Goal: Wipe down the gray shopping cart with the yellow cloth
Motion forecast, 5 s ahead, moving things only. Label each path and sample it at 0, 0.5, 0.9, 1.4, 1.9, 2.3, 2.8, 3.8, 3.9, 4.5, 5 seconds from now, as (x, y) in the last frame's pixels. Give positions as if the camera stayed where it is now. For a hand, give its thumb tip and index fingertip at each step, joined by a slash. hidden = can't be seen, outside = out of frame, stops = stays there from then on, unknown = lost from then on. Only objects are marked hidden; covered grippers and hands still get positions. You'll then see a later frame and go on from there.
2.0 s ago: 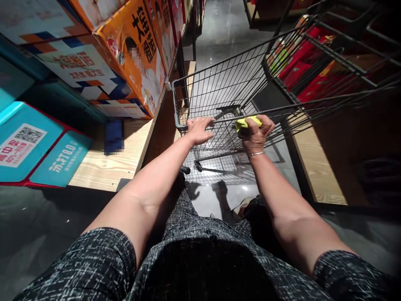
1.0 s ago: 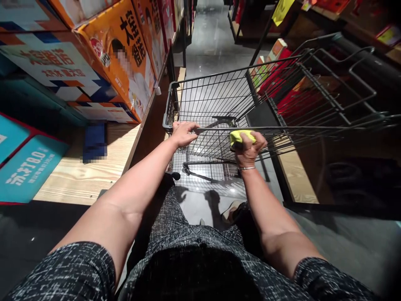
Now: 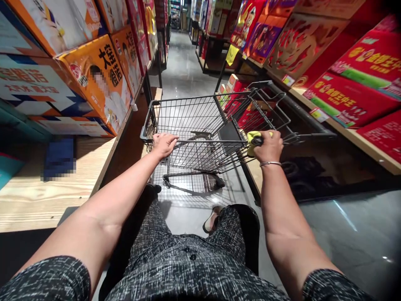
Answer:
gray wire shopping cart: (216, 134) (215, 131) (215, 131) (216, 128) (215, 128) (216, 126) (215, 126) (213, 123) (213, 123) (210, 121) (210, 126)
yellow cloth: (253, 140) (220, 139) (258, 138) (201, 160) (227, 148) (209, 164) (264, 144) (274, 143) (271, 143) (230, 158) (248, 147)
left hand: (178, 140)/(180, 140) (191, 145)/(192, 141) (191, 147)/(192, 141) (189, 147)/(192, 141) (189, 148)/(192, 140) (199, 152)/(203, 139) (198, 151)/(201, 138) (191, 141)/(196, 130) (193, 141)/(199, 129) (206, 144)/(211, 132) (198, 142)/(205, 134)
right hand: (254, 145)/(252, 135) (225, 148)/(220, 137) (259, 145)/(258, 135) (204, 167)/(197, 161) (225, 156)/(221, 148) (208, 170)/(204, 169) (259, 148)/(260, 142) (270, 146)/(274, 138) (268, 146)/(272, 138) (233, 163)/(231, 152) (248, 154)/(245, 145)

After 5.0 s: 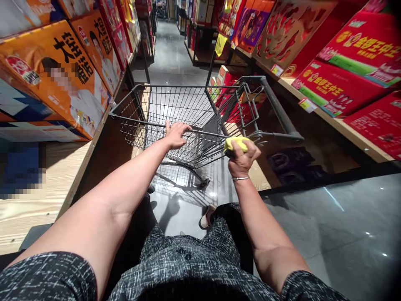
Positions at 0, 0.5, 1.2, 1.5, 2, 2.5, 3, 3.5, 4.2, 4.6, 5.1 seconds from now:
gray wire shopping cart: (195, 124) (190, 129) (188, 130) (184, 130) (177, 132) (177, 129) (176, 130) (178, 129) (180, 130) (180, 130) (183, 131)
yellow cloth: (236, 144) (306, 154) (270, 169) (249, 176) (205, 131) (193, 138) (216, 122) (256, 102) (189, 141) (246, 109) (228, 128)
left hand: (183, 141)/(191, 132) (176, 142)/(182, 134) (199, 151)/(200, 135) (201, 152)/(203, 142) (196, 155)/(195, 154) (188, 149)/(191, 152) (186, 147)/(190, 152) (168, 144)/(181, 145) (167, 141)/(179, 142) (166, 140)/(179, 142) (166, 137)/(177, 140)
right hand: (236, 151)/(232, 142) (292, 161)/(295, 145) (275, 171)/(263, 156) (255, 174)/(246, 152) (216, 141)/(204, 118) (200, 139)/(192, 131) (219, 131)/(218, 127) (247, 105)/(253, 100) (195, 143)/(188, 134) (241, 110)/(243, 106) (224, 134)/(226, 129)

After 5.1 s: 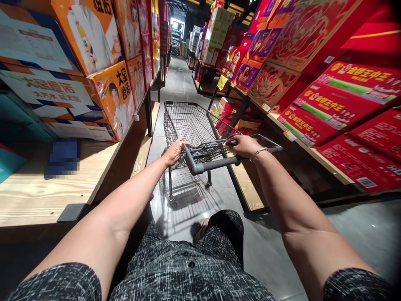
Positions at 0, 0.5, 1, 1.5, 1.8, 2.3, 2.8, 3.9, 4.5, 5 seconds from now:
gray wire shopping cart: (197, 142) (197, 142) (196, 143) (200, 142) (199, 142) (199, 141) (195, 137) (196, 132) (189, 133) (186, 134)
yellow cloth: (231, 144) (183, 162) (228, 158) (216, 158) (259, 146) (213, 146) (249, 145) (239, 134) (226, 142) (237, 148)
right hand: (227, 148)/(229, 145) (186, 173)/(180, 177) (231, 168)/(225, 168) (218, 170)/(212, 163) (257, 153)/(256, 147) (215, 148)/(214, 144) (248, 150)/(244, 146) (236, 136)/(240, 134) (225, 146)/(227, 143) (234, 155)/(240, 150)

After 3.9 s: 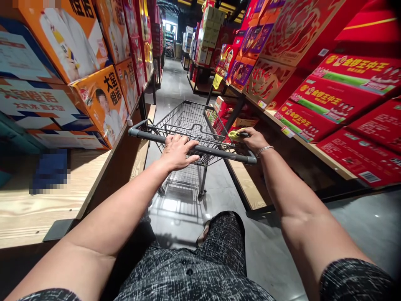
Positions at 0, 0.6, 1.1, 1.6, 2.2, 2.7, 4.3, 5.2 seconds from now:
gray wire shopping cart: (190, 135) (183, 136) (180, 138) (174, 140) (178, 138) (188, 148) (201, 168) (198, 168)
yellow cloth: (236, 135) (222, 144) (233, 150) (212, 135) (201, 144) (176, 141) hidden (172, 152)
left hand: (198, 157)/(198, 145) (183, 142)/(178, 141) (208, 155)/(209, 151) (222, 167)/(209, 162) (200, 168)/(194, 164) (147, 151)/(154, 148) (151, 128)/(150, 129) (154, 141)/(154, 123)
right hand: (232, 137)/(236, 134) (221, 148)/(223, 144) (231, 157)/(236, 151) (213, 140)/(216, 136) (206, 147)/(207, 143) (175, 148)/(180, 144) unknown

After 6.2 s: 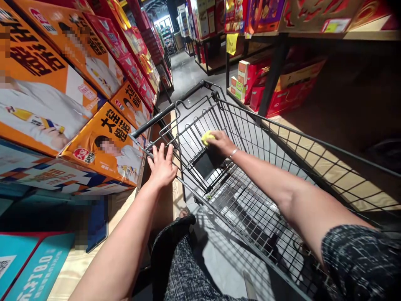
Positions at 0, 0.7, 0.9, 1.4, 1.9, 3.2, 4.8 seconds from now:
gray wire shopping cart: (241, 180) (243, 181) (243, 179) (240, 175) (246, 174) (240, 166) (233, 173)
yellow cloth: (206, 141) (224, 153) (220, 122) (234, 151) hidden (215, 188) (230, 204)
left hand: (173, 168)/(171, 145) (171, 157)/(172, 137) (172, 155)/(173, 135) (173, 152)/(175, 132) (178, 146)/(179, 127) (204, 157)/(206, 152) (205, 175)/(213, 160)

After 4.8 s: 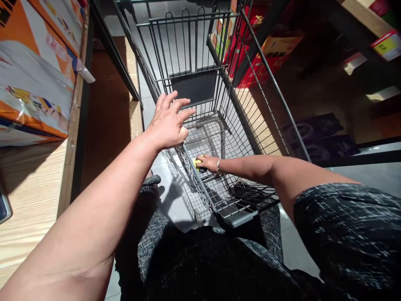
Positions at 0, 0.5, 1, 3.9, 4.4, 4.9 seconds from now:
gray wire shopping cart: (216, 130) (208, 129) (205, 132) (198, 131) (205, 128) (208, 131)
yellow cloth: (197, 163) (210, 166) (222, 168) hidden (144, 66) (158, 114)
left hand: (184, 129)/(196, 112) (174, 119)/(186, 105) (171, 120)/(184, 107) (155, 128)/(145, 83) (158, 130)/(154, 92) (165, 138)/(148, 99)

